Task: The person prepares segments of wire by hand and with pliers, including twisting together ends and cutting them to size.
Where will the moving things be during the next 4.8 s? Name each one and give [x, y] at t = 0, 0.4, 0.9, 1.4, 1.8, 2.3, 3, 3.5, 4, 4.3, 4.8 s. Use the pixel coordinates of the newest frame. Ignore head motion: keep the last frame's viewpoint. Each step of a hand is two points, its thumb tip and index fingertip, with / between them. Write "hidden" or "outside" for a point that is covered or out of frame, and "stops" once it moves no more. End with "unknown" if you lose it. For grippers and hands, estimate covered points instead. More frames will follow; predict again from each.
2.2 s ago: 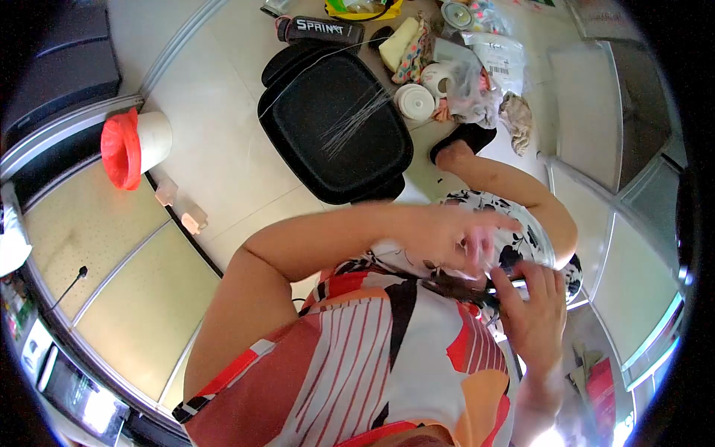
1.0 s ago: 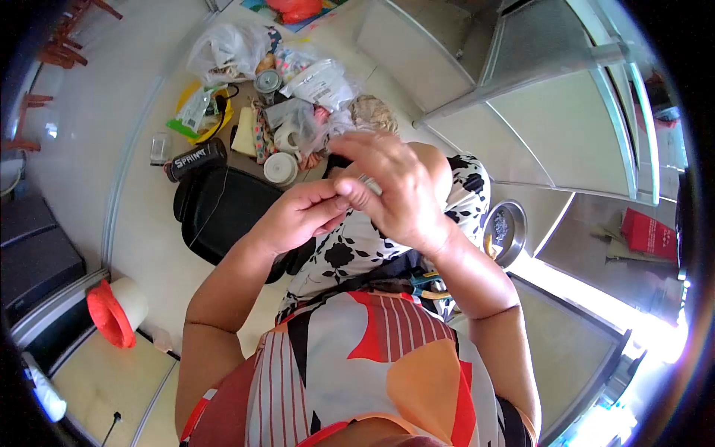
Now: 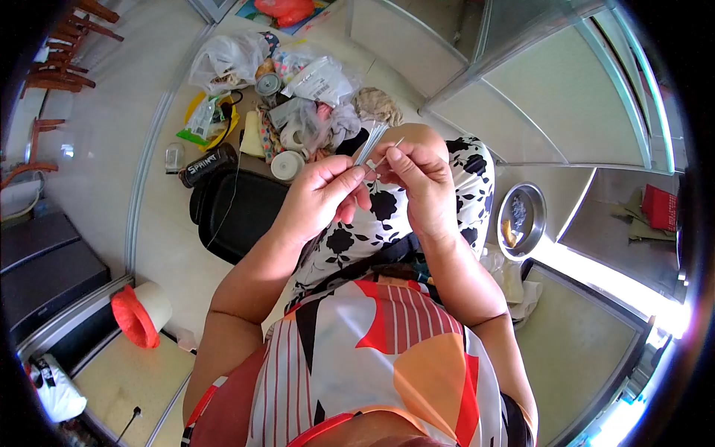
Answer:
bundle of thin wire segments: [357, 167] [347, 167] [367, 170] [361, 169] [356, 169] [350, 172] [353, 159] [260, 207] [268, 220] hidden hidden
pair of thin wire strands: [389, 154] [403, 149] [422, 142] [407, 142] [402, 140] [408, 148] [415, 159] [479, 152] [463, 159] [446, 167] [484, 149]
left hand: [358, 170]/[371, 180] [352, 171]/[366, 184] [369, 176]/[387, 188] [363, 171]/[380, 180] [360, 170]/[374, 177] [356, 167]/[372, 178] [358, 155]/[379, 164] [264, 206]/[269, 209] [277, 174]/[271, 165] [434, 135]/[439, 115] [445, 151]/[458, 180]
right hand: [394, 150]/[381, 152] [519, 123]/[510, 135] [404, 140]/[398, 147] [411, 134]/[397, 134] [412, 133]/[399, 135] [482, 115]/[469, 129] [393, 120]/[387, 127] [537, 113]/[525, 110] [483, 112]/[474, 114] [436, 99]/[429, 106] [462, 132]/[450, 118]

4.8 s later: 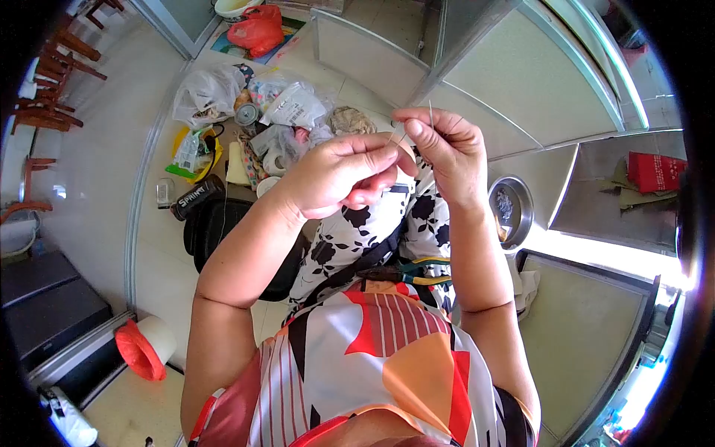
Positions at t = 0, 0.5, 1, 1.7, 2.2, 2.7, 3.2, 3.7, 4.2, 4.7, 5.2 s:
pair of thin wire strands: [429, 140] [434, 135] [409, 165] [420, 172] [388, 227] [396, 226] [414, 191] [417, 181] [426, 175] [411, 179] [407, 180]
left hand: [392, 148]/[410, 172] [388, 140]/[397, 148] [381, 138]/[394, 131] [384, 160]/[382, 155] [341, 173]/[337, 170] [362, 174]/[358, 171] [376, 165]/[386, 168] [390, 177]/[394, 180] [396, 182]/[404, 184] [389, 170]/[390, 168] [387, 170]/[385, 175]
right hand: [406, 128]/[395, 118] [407, 131]/[400, 127] [391, 169]/[384, 176] [392, 176]/[383, 188] [383, 230]/[383, 221] [404, 205]/[397, 199] [409, 191]/[406, 186] [410, 181]/[404, 167] [411, 173]/[414, 167] [402, 178]/[401, 178] [401, 180]/[402, 176]

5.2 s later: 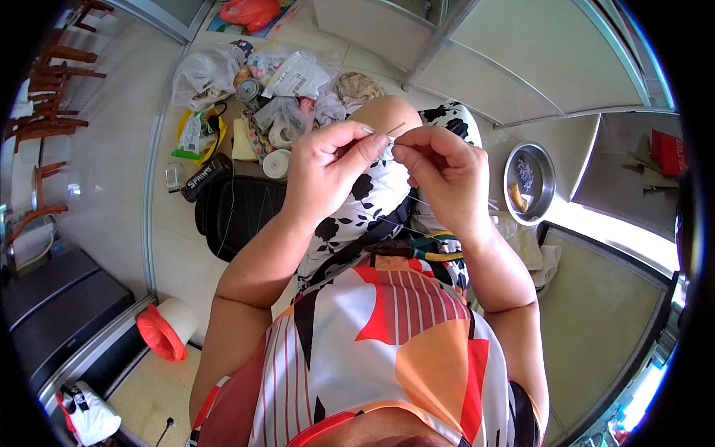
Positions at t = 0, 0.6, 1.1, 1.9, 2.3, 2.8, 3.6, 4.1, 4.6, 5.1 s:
pair of thin wire strands: [408, 150] [402, 150] [404, 149] [402, 153] [399, 198] [425, 177] [410, 194] [410, 165] [413, 166] [417, 196]
left hand: [382, 140]/[381, 144] [385, 143]/[385, 150] [385, 142]/[387, 150] [373, 138]/[376, 146] [383, 190]/[378, 184] [381, 178]/[372, 174] [387, 199]/[383, 188] [376, 167]/[367, 168] [382, 161]/[374, 160] [391, 186]/[381, 178]
right hand: [400, 150]/[402, 145] [400, 153]/[401, 124] [397, 151]/[399, 125] [409, 148]/[402, 134] [394, 195]/[387, 194] [398, 191]/[413, 175] [408, 192]/[412, 177] [413, 136]/[403, 126] [406, 178]/[403, 162] [408, 191]/[406, 177]

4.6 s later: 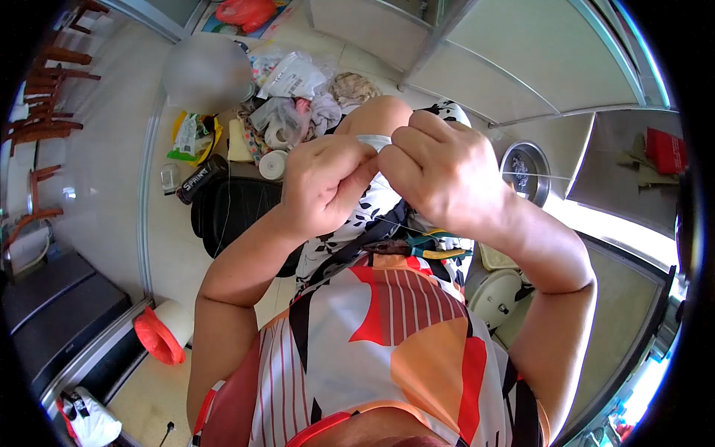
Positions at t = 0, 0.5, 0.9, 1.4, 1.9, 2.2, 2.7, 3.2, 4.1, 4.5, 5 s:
pair of thin wire strands: [413, 165] [418, 195] [409, 159] [429, 202] [425, 220] [421, 202] [414, 175] [410, 176] [399, 191] [398, 182] [417, 179]
left hand: [382, 160]/[375, 160] [392, 185]/[382, 178] [384, 153]/[380, 157] [402, 197]/[393, 187] [397, 210]/[389, 196] [399, 197]/[387, 188] [379, 181]/[396, 161] [382, 176]/[384, 171] [366, 179]/[379, 169] [370, 176]/[381, 172] [373, 167]/[391, 157]
right hand: [406, 177]/[404, 161] [409, 191]/[407, 176] [406, 174]/[409, 162] [415, 200]/[410, 206] [410, 216]/[404, 222] [406, 207]/[405, 201] [405, 180]/[403, 198] [403, 194]/[405, 193] [392, 189]/[388, 214] [396, 197]/[396, 187] [432, 254]/[426, 236]

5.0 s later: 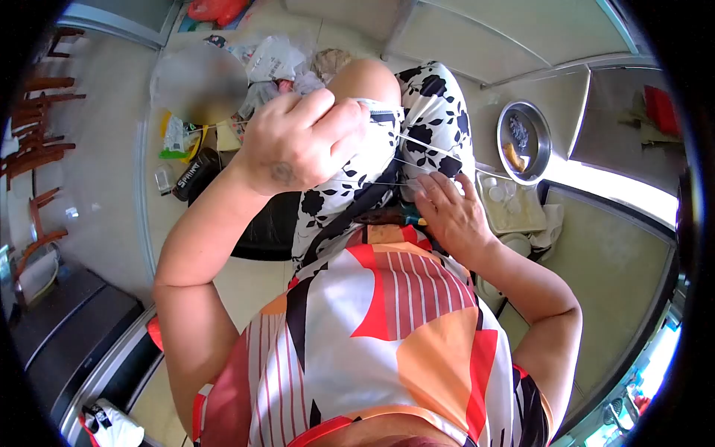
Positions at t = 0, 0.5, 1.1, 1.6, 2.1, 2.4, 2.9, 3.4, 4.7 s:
pair of thin wire strands: [393, 133] [378, 107] [368, 89] [360, 90] [375, 113] [384, 108] [394, 107] [396, 112] [379, 126]
green and yellow handled pliers: [407, 216] [424, 238] [406, 172] [401, 161] [411, 154] [426, 153] [430, 154] stops
left hand: [344, 127]/[360, 113] [323, 110]/[340, 85] [324, 99]/[339, 74] [330, 96]/[342, 79] [343, 123]/[340, 125] [360, 136]/[365, 105] [355, 112]/[358, 118] [344, 120]/[361, 104] [347, 131]/[345, 121]
right hand: [429, 219]/[420, 200] [449, 267]/[418, 248] [418, 213]/[392, 167] [407, 192]/[388, 170] [423, 188]/[421, 148] [433, 191]/[431, 157] [442, 182]/[442, 137] [440, 190]/[439, 152] [447, 198]/[440, 174]

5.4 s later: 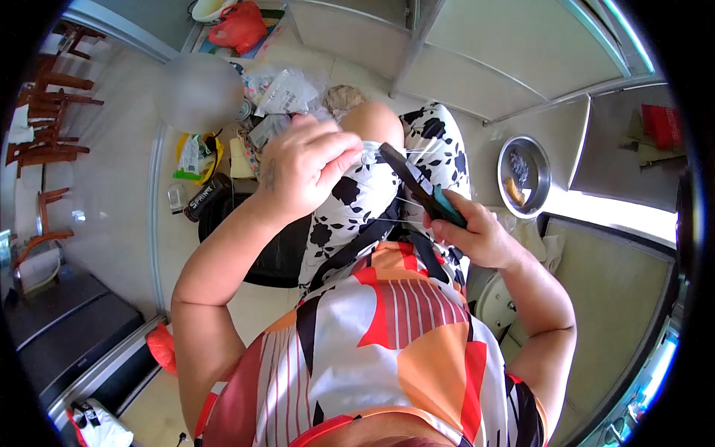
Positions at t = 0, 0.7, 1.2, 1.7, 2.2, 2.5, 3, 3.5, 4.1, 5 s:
pair of thin wire strands: [380, 151] outside [385, 84] [385, 84] [393, 105] [408, 96] [414, 88] [400, 86] [401, 90] [404, 92]
green and yellow handled pliers: [425, 194] [407, 186] [432, 146] [430, 140] [436, 148] [441, 145] [443, 155] [431, 151] [415, 152] [419, 154]
left hand: [354, 157]/[351, 146] [264, 16]/[290, 9] [358, 102]/[360, 87] [356, 115]/[355, 86] [371, 118]/[372, 125] [380, 127]/[382, 115] [361, 115]/[369, 97] [340, 101]/[341, 95] [359, 112]/[357, 105] [358, 112]/[359, 111]
right hand: [433, 229]/[428, 210] [436, 242]/[388, 189] [434, 194]/[439, 134] [432, 190]/[434, 139] [436, 185]/[438, 131] [443, 179]/[443, 130] [445, 185]/[439, 182] [443, 181]/[425, 157] [416, 193]/[419, 142] [421, 189]/[419, 143]

